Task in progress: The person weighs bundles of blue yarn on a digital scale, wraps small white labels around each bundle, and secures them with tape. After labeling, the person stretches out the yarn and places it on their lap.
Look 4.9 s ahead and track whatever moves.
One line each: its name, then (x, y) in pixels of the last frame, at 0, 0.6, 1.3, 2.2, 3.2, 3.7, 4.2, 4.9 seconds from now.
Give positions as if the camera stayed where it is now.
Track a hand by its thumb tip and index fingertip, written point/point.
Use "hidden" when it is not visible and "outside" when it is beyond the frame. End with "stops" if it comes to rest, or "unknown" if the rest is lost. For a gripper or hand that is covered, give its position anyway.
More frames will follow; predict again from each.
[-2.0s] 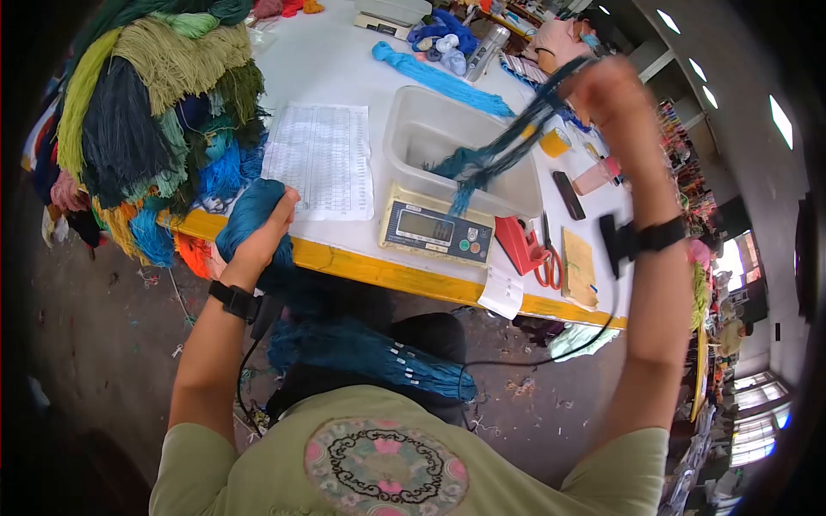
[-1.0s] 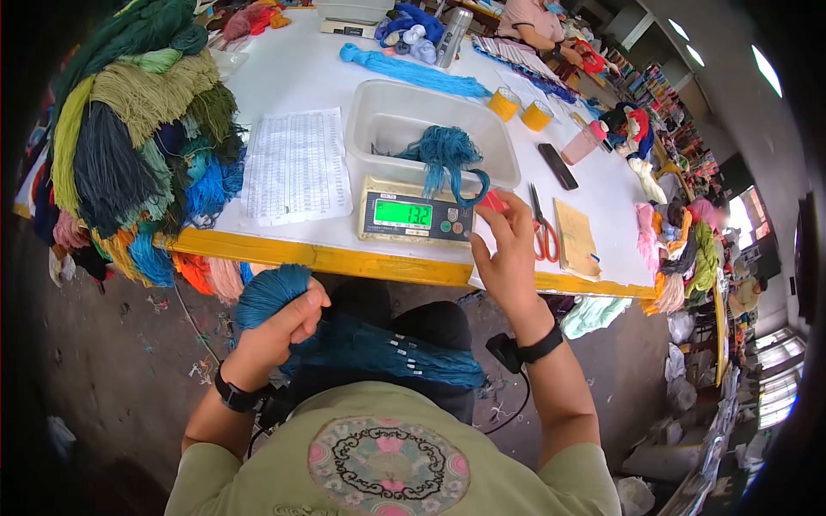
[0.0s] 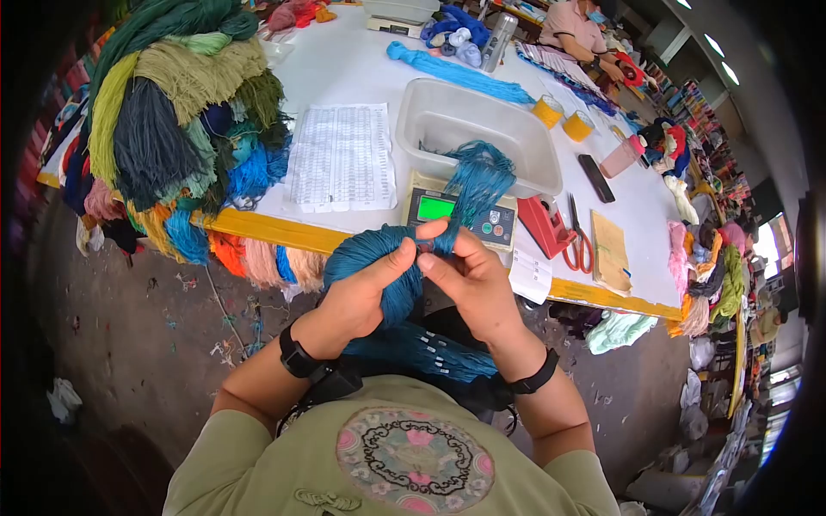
large teal yarn hank: (370, 261) (374, 251) (427, 293) (415, 293) (414, 304) (415, 284) (411, 282) (225, 227)
small teal yarn bundle: (476, 184) (478, 185) (481, 311) (450, 315) (452, 321) (483, 307) (489, 299) (430, 304)
small white label: hidden hidden hidden hidden (473, 280) (471, 322) (476, 292) (419, 299)
left hand: (406, 239)/(442, 230) (408, 241)/(433, 255) (478, 324)/(498, 292) (461, 319)/(479, 295) (464, 302)/(487, 259) (468, 313)/(457, 316) (472, 297)/(464, 303) (241, 220)/(252, 228)
right hand: (425, 259)/(420, 238) (446, 275)/(435, 267) (486, 325)/(481, 337) (545, 282)/(549, 278) (468, 298)/(481, 279) (473, 318)/(478, 298) (471, 306)/(486, 280) (583, 348)/(582, 350)

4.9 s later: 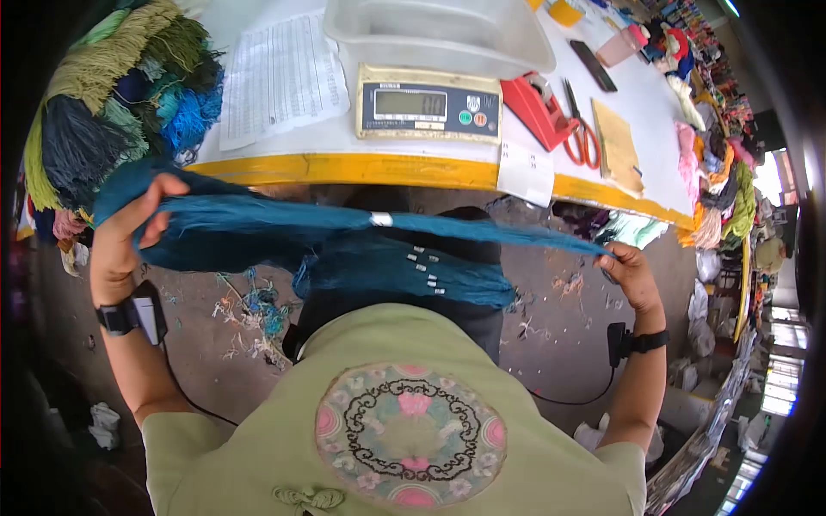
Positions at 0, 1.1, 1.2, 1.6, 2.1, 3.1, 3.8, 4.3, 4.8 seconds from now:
large teal yarn hank: (142, 200) (260, 173) (265, 174) (277, 171) (254, 195) (131, 222) (212, 166) stops
small teal yarn bundle: hidden hidden hidden hidden (412, 171) (604, 187) (424, 9) (435, 15) (435, 15)
left hand: (155, 186)/(174, 187) (341, 177)/(357, 149) (349, 185)/(367, 149) (356, 181)/(378, 139) (286, 211)/(324, 219) (137, 146)/(156, 147) (244, 117)/(257, 129) (242, 117)/(248, 131) (242, 119)/(247, 133)
right hand: (597, 260)/(596, 263) (369, 173)/(379, 166) (381, 153)/(388, 147) (382, 156)/(373, 156) (457, 174)/(450, 181) (788, 172)/(775, 140) outside (514, 117)/(510, 79) (489, 103)/(485, 69)

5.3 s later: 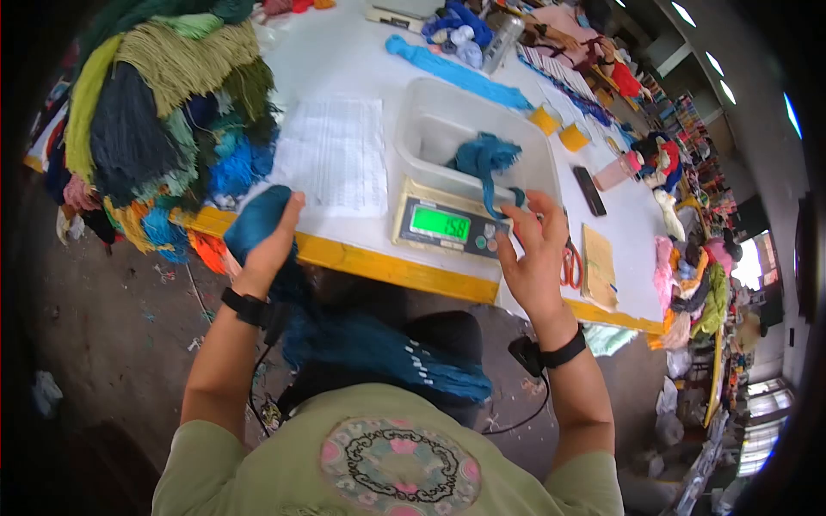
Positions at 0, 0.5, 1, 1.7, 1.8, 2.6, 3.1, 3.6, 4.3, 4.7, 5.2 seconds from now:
large teal yarn hank: (257, 222) (260, 230) (397, 319) (400, 325) (395, 324) (399, 321) (398, 322) (397, 314) (395, 313) (383, 314) (389, 299)
small teal yarn bundle: (485, 157) (479, 217) (432, 233) (462, 231) (460, 230) (457, 229) (456, 229) (457, 221) (454, 225) (450, 230) (442, 235)
small white label: hidden hidden hidden hidden hidden hidden hidden (497, 290) (436, 305) (438, 315) (439, 327)
left hand: (299, 194)/(298, 206) (314, 221)/(310, 184) (448, 351)/(466, 312) (443, 343)/(462, 289) (438, 341)/(456, 287) (441, 339)/(461, 300) (441, 337)/(460, 301) (450, 329)/(458, 264) (446, 332)/(466, 270) (445, 323)/(443, 312) (444, 321)/(422, 350)
right hand: (505, 238)/(509, 211) (434, 337)/(432, 328) (463, 338)/(464, 349) (515, 282)/(518, 271) (512, 281)/(515, 271) (511, 276)/(515, 272) (514, 274)/(514, 273) (519, 294)/(519, 295) (452, 314)/(445, 296) (455, 322)/(462, 297) (452, 335)/(459, 317)

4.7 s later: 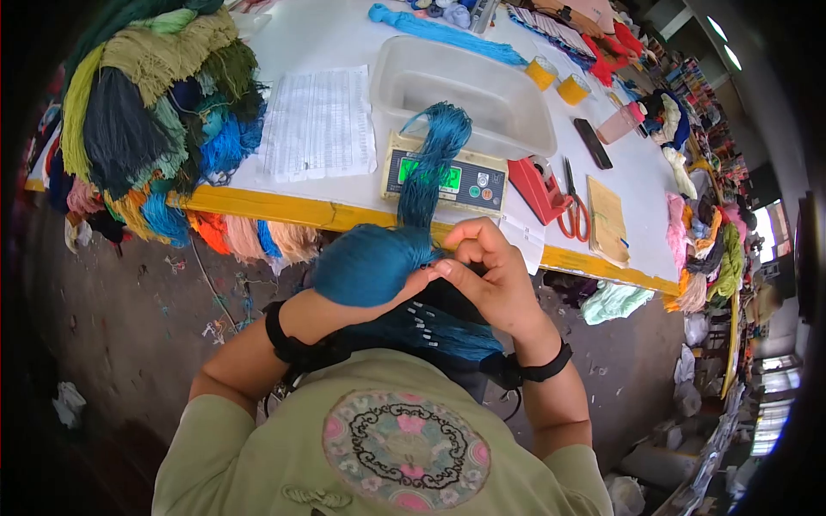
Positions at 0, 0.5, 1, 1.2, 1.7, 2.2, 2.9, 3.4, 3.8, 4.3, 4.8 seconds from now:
large teal yarn hank: (365, 264) (369, 247) (370, 251) (370, 250) (312, 229) (181, 226) (338, 207) (357, 214) (281, 225) (120, 244) (202, 202)
small teal yarn bundle: (427, 170) (419, 174) (421, 171) (423, 168) (442, 230) (421, 337) hidden hidden hidden hidden hidden
small teal yarn bundle: hidden hidden hidden hidden hidden hidden hidden hidden (430, 264) (486, 320) (587, 236)
small white label: (436, 271) (439, 284) (443, 261) (448, 259) (376, 270) (416, 335) hidden hidden hidden hidden hidden
left hand: (431, 271)/(429, 259) (428, 266)/(408, 300) (436, 273)/(425, 291) (435, 260)/(432, 260) (362, 243)/(362, 252) (198, 214)/(205, 222) (344, 178)/(415, 178) (414, 222)/(436, 189) (291, 257)/(311, 257) (69, 202)/(72, 203) (244, 147)/(259, 162)
right hand: (442, 269)/(448, 241) (440, 283)/(444, 262) (438, 272)/(451, 252) (440, 274)/(458, 244) (504, 311)/(506, 307) (547, 356)/(549, 351) (402, 229)/(402, 214) (429, 221)/(430, 210) (490, 267)/(481, 280) (591, 320)/(591, 329) (772, 200)/(757, 177)

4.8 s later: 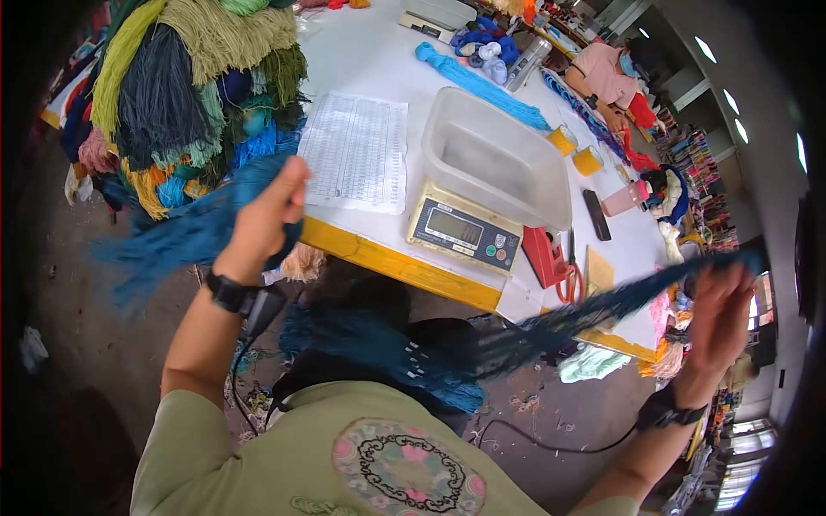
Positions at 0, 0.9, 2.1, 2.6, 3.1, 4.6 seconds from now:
large teal yarn hank: (239, 206) (299, 204) (302, 220) (424, 284) (426, 285) (439, 319)
small teal yarn bundle: (594, 310) (501, 166) (507, 171) (526, 213) (528, 216) (495, 344)
left hand: (296, 164)/(305, 182) (352, 190)/(342, 210) (359, 206)/(359, 223) (463, 272)/(490, 262) (466, 272)/(492, 267) (487, 354)/(504, 332)
right hand: (750, 291)/(741, 273) (516, 253)/(521, 229) (525, 238)/(533, 228) (460, 295)/(463, 280) (466, 299)/(468, 280) (506, 341)/(496, 353)

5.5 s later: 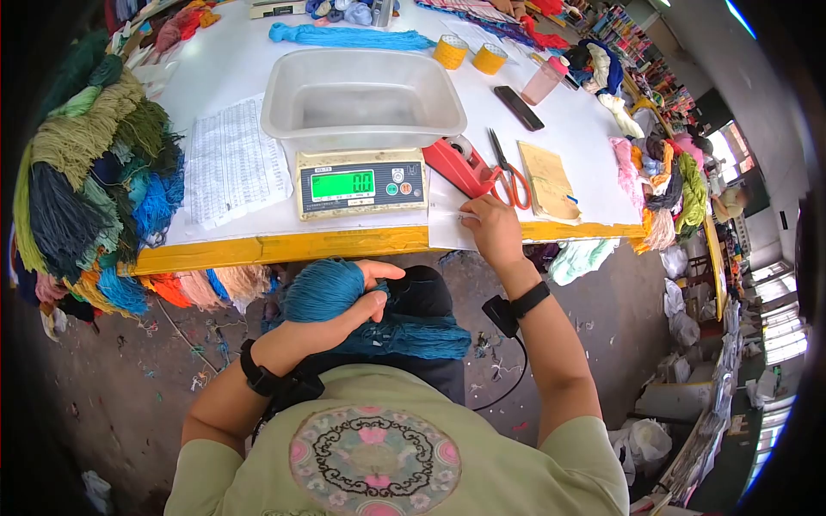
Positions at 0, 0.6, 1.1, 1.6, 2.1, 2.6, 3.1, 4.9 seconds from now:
large teal yarn hank: (323, 290) (327, 285) (323, 310) (319, 291) (303, 289) (154, 273) (151, 272) (185, 283)
small teal yarn bundle: (382, 297) (386, 284) (395, 296) (406, 310) (392, 292) (370, 300) hidden hidden
small white label: hidden (423, 264) (381, 273) (381, 321) (371, 285) (321, 299) hidden hidden
left hand: (381, 296)/(399, 277) (394, 296)/(391, 235) (381, 301)/(387, 243) (377, 309)/(377, 317) (366, 287)/(368, 285) (188, 276)/(204, 286) (133, 269)/(202, 197) (136, 266)/(150, 282)
right hand: (468, 221)/(468, 210) (425, 258)/(430, 252) (379, 289)/(373, 268) (390, 325)/(387, 306) (374, 298)/(378, 266) (509, 302)/(503, 306) (401, 299)/(394, 279) (481, 275)/(479, 290)

